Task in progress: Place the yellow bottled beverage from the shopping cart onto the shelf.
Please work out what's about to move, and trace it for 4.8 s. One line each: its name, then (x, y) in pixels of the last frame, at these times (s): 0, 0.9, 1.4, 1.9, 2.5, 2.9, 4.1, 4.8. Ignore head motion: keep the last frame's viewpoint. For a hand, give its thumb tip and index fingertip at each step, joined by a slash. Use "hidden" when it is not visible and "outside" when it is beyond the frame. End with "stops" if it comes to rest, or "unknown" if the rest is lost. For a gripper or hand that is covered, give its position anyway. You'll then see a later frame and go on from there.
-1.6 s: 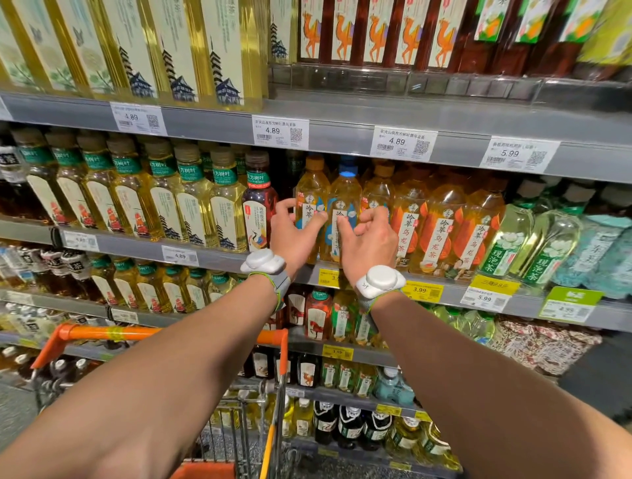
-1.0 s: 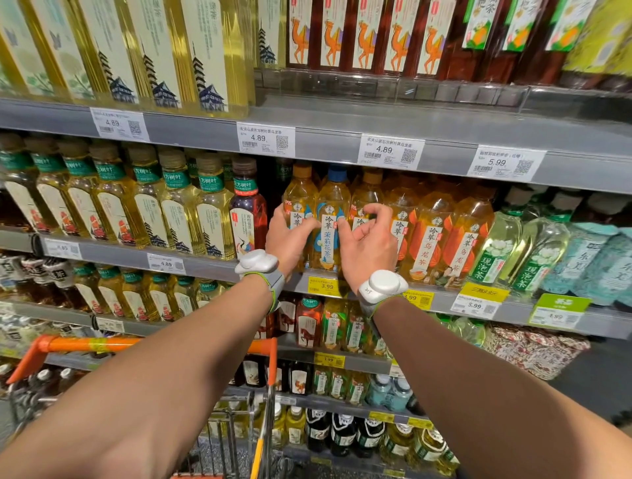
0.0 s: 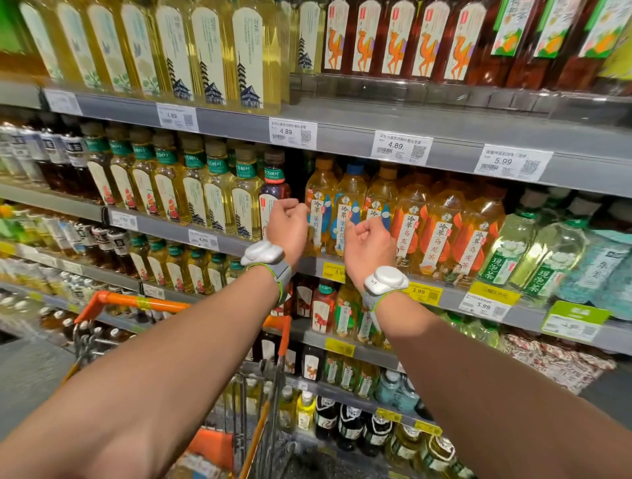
yellow tea bottle with blue label: hidden hidden outside outside outside outside outside (156, 446)
left hand: (307, 210)/(303, 205) (155, 435)/(159, 428) outside outside outside outside outside (141, 443)/(83, 441)
right hand: (351, 221)/(354, 236) (187, 416)/(198, 421) outside outside outside outside outside (155, 474)/(153, 435)

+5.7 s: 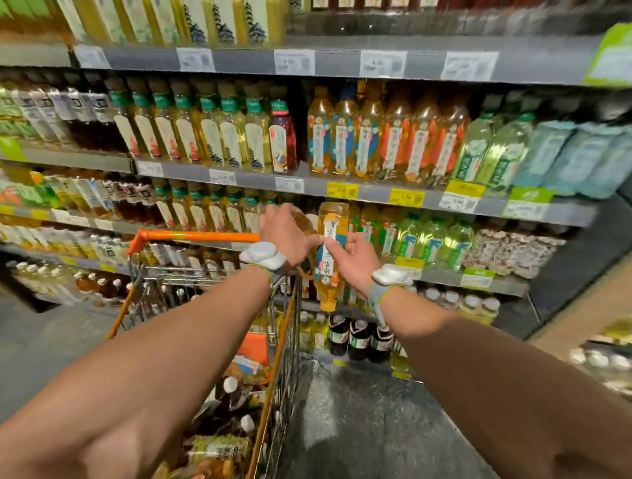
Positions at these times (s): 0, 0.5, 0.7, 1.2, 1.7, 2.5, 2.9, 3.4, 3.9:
yellow tea bottle with blue label: (301, 240) (339, 218) (346, 217) (359, 202) (363, 159) (375, 169) (342, 173) (331, 156) (339, 144)
yellow tea bottle with blue label: (330, 253) (382, 218) (378, 200) (397, 178) (395, 179) (410, 176) (372, 180) (358, 167) (367, 149)
left hand: (329, 236)/(297, 217) (355, 201)/(325, 198) (356, 197)/(329, 203) (367, 182)/(341, 192) (336, 168)/(342, 186) (375, 194)/(371, 190) (359, 173)/(344, 181) (345, 166)/(334, 163) (350, 156)/(339, 151)
right hand: (329, 236)/(341, 244) (381, 221)/(394, 211) (409, 184)/(395, 199) (418, 168)/(417, 171) (399, 172)/(400, 175) (405, 190)/(423, 136) (370, 174)/(388, 154) (349, 167)/(376, 146) (358, 149)/(388, 126)

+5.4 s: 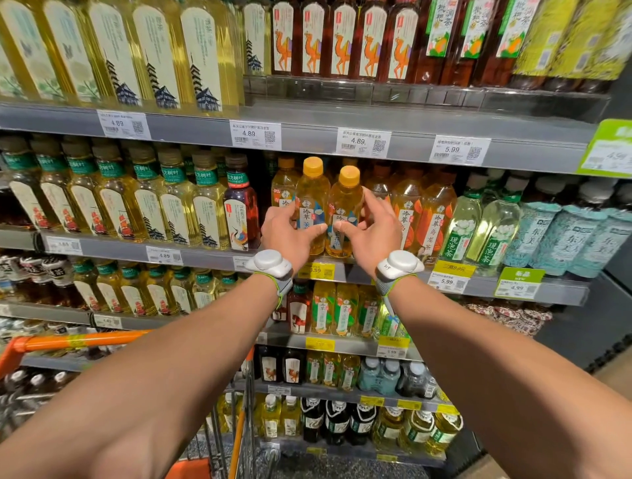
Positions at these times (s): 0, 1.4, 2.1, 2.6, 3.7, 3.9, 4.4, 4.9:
left hand: (324, 224)/(299, 209) (290, 216)/(276, 194) (300, 227)/(274, 204) (330, 283)/(328, 269) outside outside outside outside
right hand: (336, 221)/(359, 187) (347, 200)/(356, 181) (355, 216)/(363, 207) (375, 280)/(382, 266) outside outside outside outside

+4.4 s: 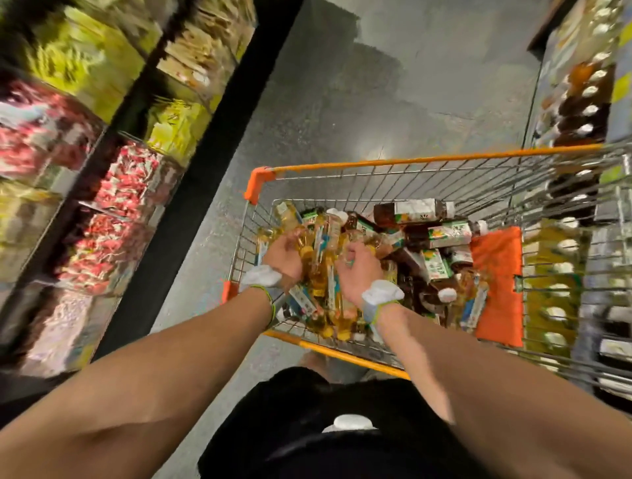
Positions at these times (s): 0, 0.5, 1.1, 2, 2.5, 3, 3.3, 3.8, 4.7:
yellow tea bottle with blue label: (307, 306) (300, 302) (316, 249) outside outside hidden hidden hidden hidden
yellow tea bottle with blue label: (342, 301) (337, 300) (348, 251) outside outside hidden hidden hidden hidden
left hand: (290, 250)/(295, 239) (293, 265)/(279, 273) (328, 241)/(306, 235) (630, 255)/(621, 268) outside unknown
right hand: (338, 259)/(344, 249) (327, 266)/(340, 248) (341, 250)/(363, 233) outside outside unknown

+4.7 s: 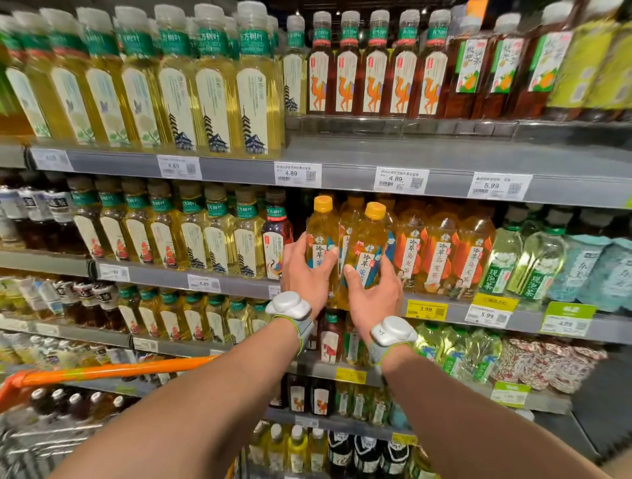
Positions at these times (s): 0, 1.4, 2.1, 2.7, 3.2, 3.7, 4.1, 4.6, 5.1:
yellow tea bottle with blue label: (365, 253) (352, 238) stops
left hand: (333, 247)/(312, 234) (328, 237)/(310, 219) (333, 242)/(314, 224) (316, 262)/(311, 241) (318, 264)/(311, 242) (306, 312)/(303, 301) (232, 464)/(233, 458) outside outside
right hand: (350, 265)/(382, 255) (341, 249)/(370, 237) (358, 259)/(369, 243) (373, 278)/(368, 260) (366, 281)/(363, 270) (350, 320)/(342, 310) (262, 460)/(255, 447) outside outside

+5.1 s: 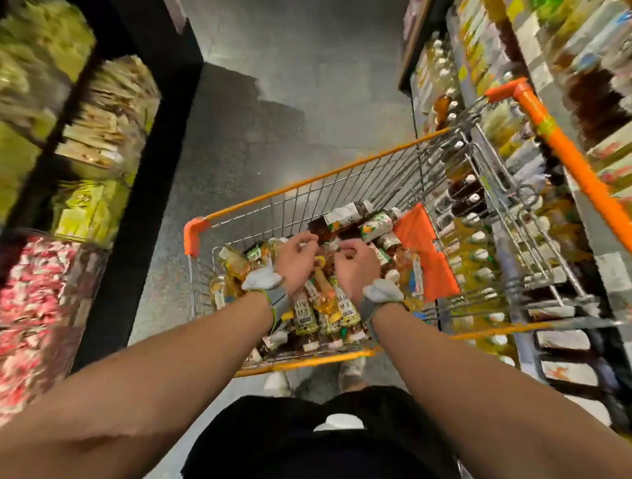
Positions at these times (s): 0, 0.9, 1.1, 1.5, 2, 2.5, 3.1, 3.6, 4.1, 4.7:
yellow tea bottle with blue label: (322, 294) (322, 294) (318, 294) (314, 289) (326, 267) (402, 226) outside outside outside outside
yellow tea bottle with blue label: hidden (326, 249) (329, 248) (336, 258) (352, 256) (436, 240) outside outside outside outside
left hand: (313, 247)/(322, 242) (291, 252)/(289, 252) (300, 251)/(293, 251) (320, 263)/(300, 261) (337, 241)/(318, 234) (427, 215)/(403, 207) outside outside outside outside
right hand: (335, 252)/(335, 248) (324, 243)/(339, 249) (319, 236)/(342, 248) (330, 248)/(341, 253) (345, 260)/(361, 249) (438, 232)/(437, 239) outside outside outside outside

